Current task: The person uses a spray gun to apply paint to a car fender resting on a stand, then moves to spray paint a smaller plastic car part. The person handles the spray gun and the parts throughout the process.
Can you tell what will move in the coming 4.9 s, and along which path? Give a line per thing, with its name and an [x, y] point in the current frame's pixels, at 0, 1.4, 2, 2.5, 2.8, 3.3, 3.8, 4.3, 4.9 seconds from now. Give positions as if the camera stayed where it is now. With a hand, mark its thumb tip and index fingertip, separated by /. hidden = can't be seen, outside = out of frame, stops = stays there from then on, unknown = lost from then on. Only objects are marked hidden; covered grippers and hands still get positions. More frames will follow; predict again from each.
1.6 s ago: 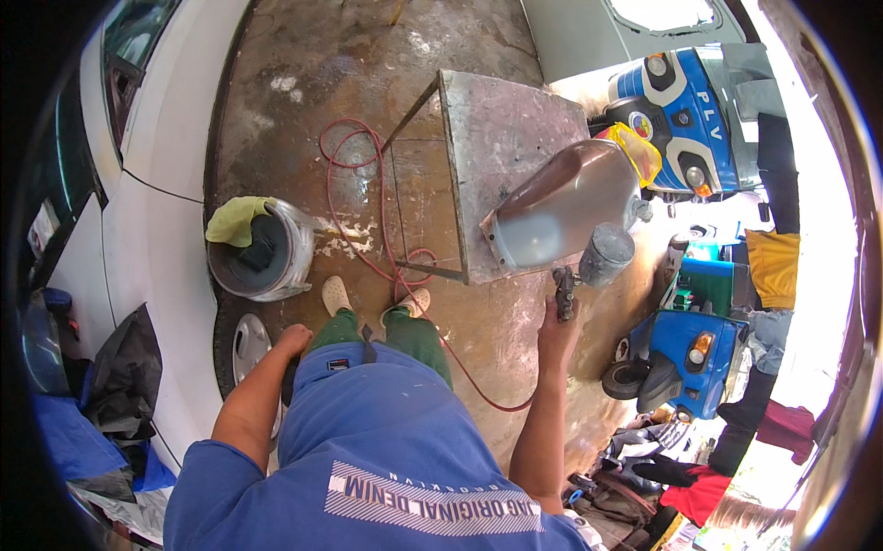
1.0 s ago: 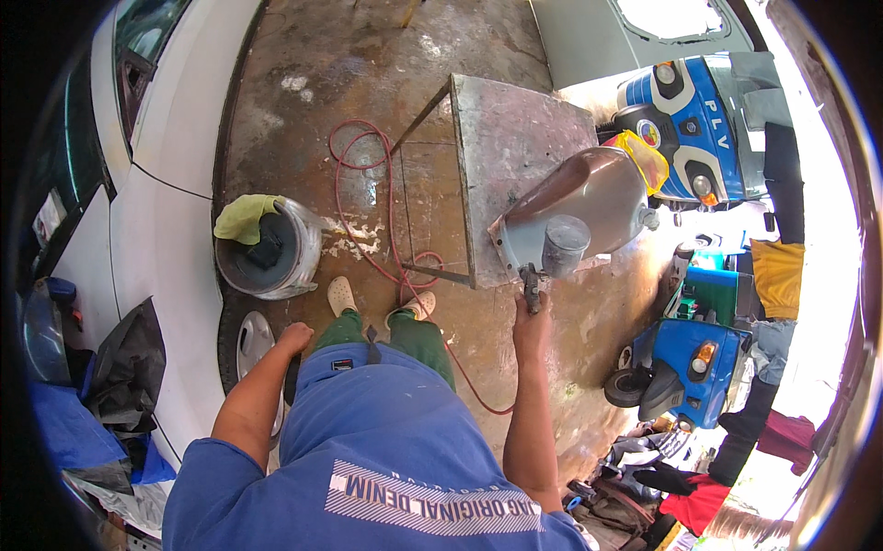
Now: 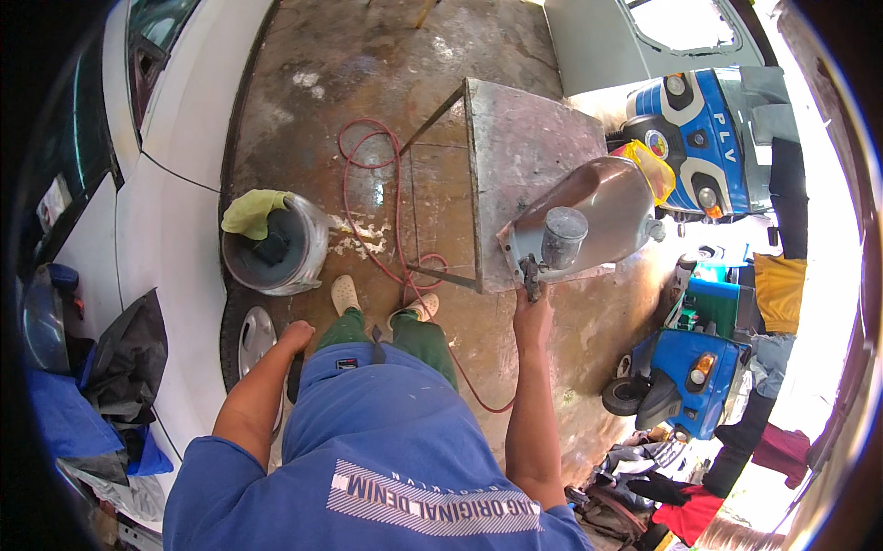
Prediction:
spray gun with gray paint cup: [534, 271] [584, 280] [590, 292] [555, 310] [507, 338] [501, 287] [523, 209] [488, 76] [495, 20]
red air hose: [397, 227] [396, 226] [397, 227] [399, 209] [416, 184] [431, 136] [472, 83] [477, 44] [508, 28]
left hand: [312, 332]/[309, 336] [315, 329]/[312, 334] [312, 330]/[310, 335] [301, 323]/[298, 325] [308, 316]/[303, 320] [330, 241]/[316, 252] [351, 147]/[342, 141] [328, 80]/[322, 88] [326, 57]/[317, 66]
right hand: [523, 287]/[537, 282] [570, 287]/[576, 289] [574, 296]/[580, 298] [537, 326]/[541, 321] [491, 353]/[494, 347] [484, 300]/[496, 294] [505, 212]/[513, 214] [470, 74]/[488, 81] [482, 18]/[489, 24]

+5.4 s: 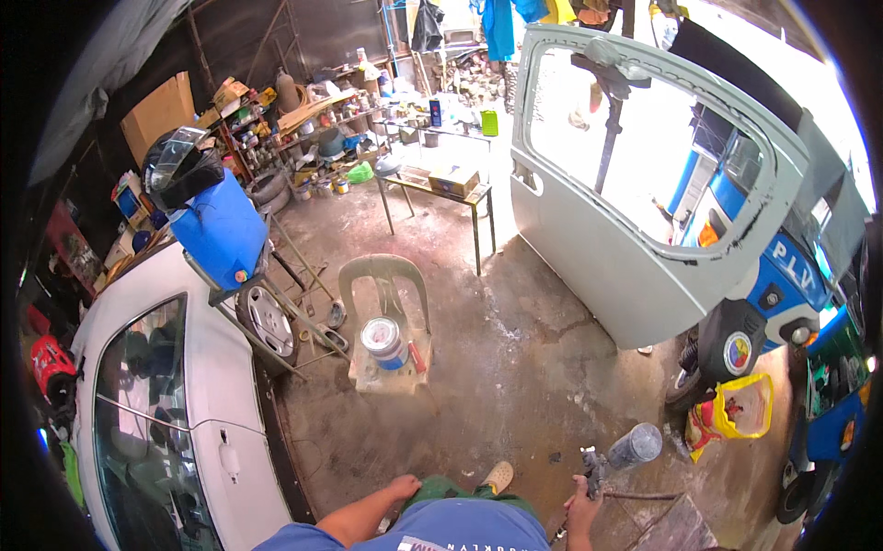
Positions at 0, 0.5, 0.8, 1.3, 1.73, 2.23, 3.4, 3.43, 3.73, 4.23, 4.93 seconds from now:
spray gun with gray paint cup: [596, 466] [574, 360] [538, 269] [459, 151] [441, 135] [413, 144] [386, 179] [388, 178] [404, 169] [395, 165] [393, 156]
red air hose: [559, 534] [551, 400] [540, 321] [466, 203] [454, 175] [437, 171] [384, 198] [385, 197] [397, 192] [390, 186] [391, 181]
left hand: [422, 485]/[417, 485] [472, 391]/[464, 395] [488, 311]/[488, 316] [471, 197]/[475, 197] [454, 177]/[458, 177] [432, 174]/[434, 176] [329, 252]/[330, 259] [329, 253]/[330, 260] [325, 254]/[326, 261] [324, 241]/[325, 247] [326, 244]/[327, 250]
right hand: [581, 480]/[583, 479] [564, 371]/[569, 367] [535, 281]/[536, 280] [456, 163]/[454, 165] [439, 140]/[437, 146] [412, 149]/[412, 154] [382, 182]/[389, 184] [383, 182]/[390, 183] [398, 173]/[406, 175] [390, 167]/[397, 169] [388, 159]/[396, 160]

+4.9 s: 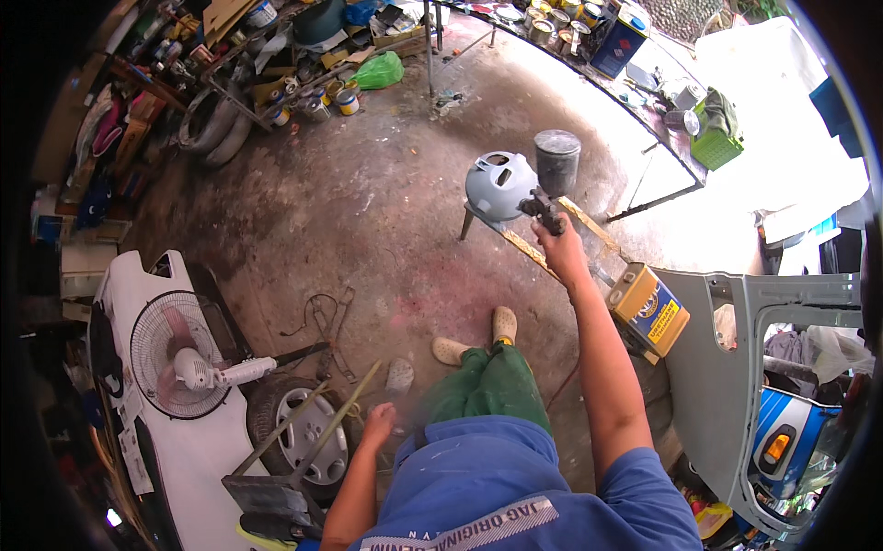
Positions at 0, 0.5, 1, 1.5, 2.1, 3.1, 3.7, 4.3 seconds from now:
spray gun with gray paint cup: [544, 208] [596, 198] [583, 208] [590, 176] [574, 154] [581, 184] [575, 174] [561, 159]
red air hose: [563, 383] [600, 347] [612, 320] [625, 297] [612, 268] hidden hidden [631, 306]
left hand: [394, 409]/[393, 404] [405, 413]/[407, 413] [435, 401]/[435, 400] [453, 404]/[448, 402] [459, 401]/[453, 400] [463, 401]/[458, 399] [472, 404]/[468, 403] [475, 413]/[473, 412]
right hand: [535, 227]/[549, 220] [593, 206]/[588, 223] [577, 214]/[575, 225] [585, 180]/[583, 191] [572, 160]/[571, 166] [579, 198]/[586, 193] [571, 189]/[580, 184] [560, 176]/[569, 172]

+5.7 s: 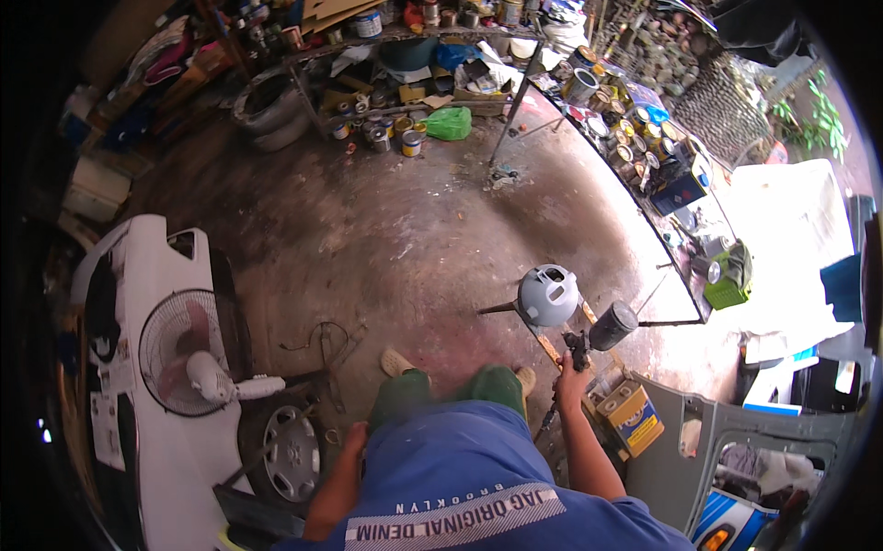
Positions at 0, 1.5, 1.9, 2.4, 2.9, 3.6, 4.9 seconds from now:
spray gun with gray paint cup: [581, 346] [468, 318] [477, 298] [494, 325] [492, 278] [508, 290] [448, 202]
red air hose: [544, 424] [445, 375] [454, 346] [459, 366] [468, 362] [483, 334] [474, 297]
left hand: [364, 421]/[370, 422] [386, 173]/[385, 172] [383, 161]/[388, 156] [376, 175]/[381, 167] [377, 179]/[383, 171] [400, 159]/[402, 159] [415, 136]/[415, 138]
right hand: [567, 352]/[563, 362] [462, 302]/[457, 300] [464, 285]/[464, 298] [485, 315]/[480, 325] [481, 267]/[479, 280] [501, 274]/[494, 287] [446, 183]/[451, 182]

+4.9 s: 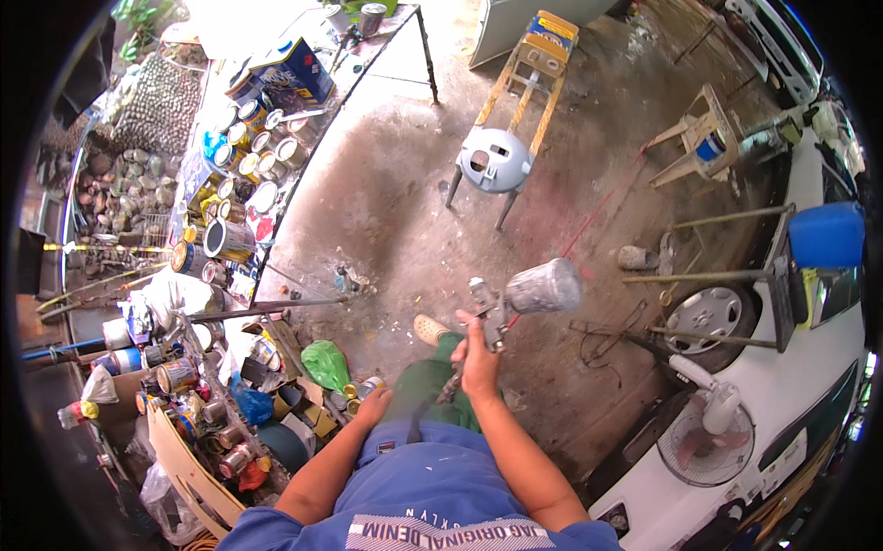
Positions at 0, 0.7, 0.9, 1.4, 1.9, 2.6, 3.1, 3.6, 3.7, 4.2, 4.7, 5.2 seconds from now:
spray gun with gray paint cup: [493, 306] [501, 247] [487, 232] [466, 210] [468, 204] [414, 159] [422, 131] [423, 151] [431, 144] [436, 146] [440, 164] [446, 162]
red air hose: [586, 223] [573, 181] [562, 167] [535, 146] [534, 136] [490, 213] [467, 211] [505, 174] [506, 175] [495, 207] [496, 213] [502, 221]
left hand: [390, 391]/[388, 389] [338, 373]/[338, 373] [327, 363]/[329, 364] [319, 346]/[322, 349] [317, 341]/[320, 344] [316, 340]/[319, 343] [315, 340]/[317, 340] [315, 334]/[317, 336] stops
right hand: [474, 320]/[462, 317] [480, 251]/[490, 253] [468, 236]/[482, 240] [444, 215]/[457, 220] [447, 208]/[463, 216] [412, 184]/[423, 174] [420, 155]/[431, 147] [419, 173]/[429, 165] [426, 168]/[436, 161] [432, 171]/[441, 165] [431, 194]/[449, 181] [440, 188]/[458, 175]

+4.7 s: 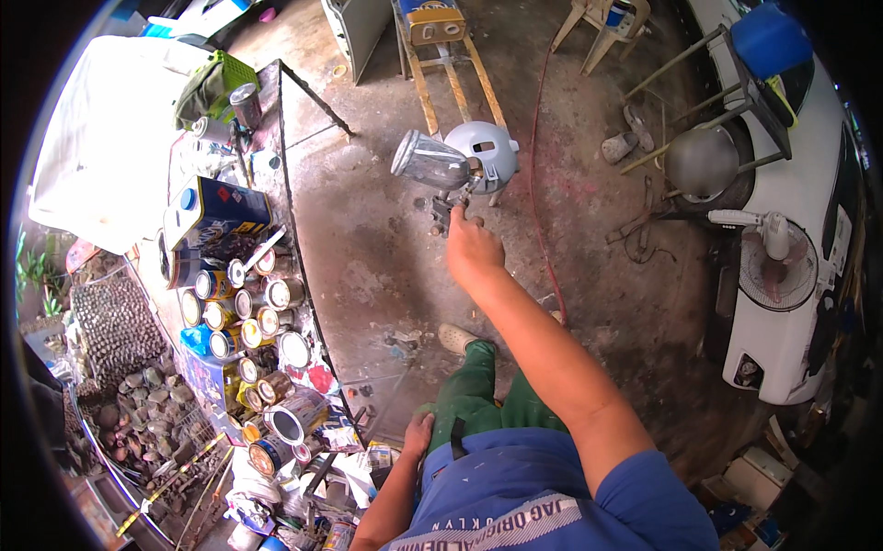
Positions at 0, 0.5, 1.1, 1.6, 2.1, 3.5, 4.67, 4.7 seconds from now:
spray gun with gray paint cup: [447, 201] [448, 194] [466, 213] [572, 201] [554, 181] [565, 204] [549, 116] [545, 110]
red air hose: [535, 214] [542, 216] [540, 218] [543, 249] [586, 122] [548, 147] [594, 81] [591, 81]
left hand: [429, 415]/[429, 413] [428, 416]/[427, 413] [427, 415]/[427, 412] [425, 416]/[421, 414] [478, 417]/[472, 415] [509, 427]/[505, 425] [510, 395]/[503, 396] [510, 395]/[503, 396]
right hand: [462, 237]/[467, 212] [462, 224]/[468, 199] [480, 245]/[486, 222] [567, 207]/[556, 219] [549, 190]/[543, 198] [559, 224]/[562, 220] [551, 134]/[551, 127] [548, 130]/[549, 121]

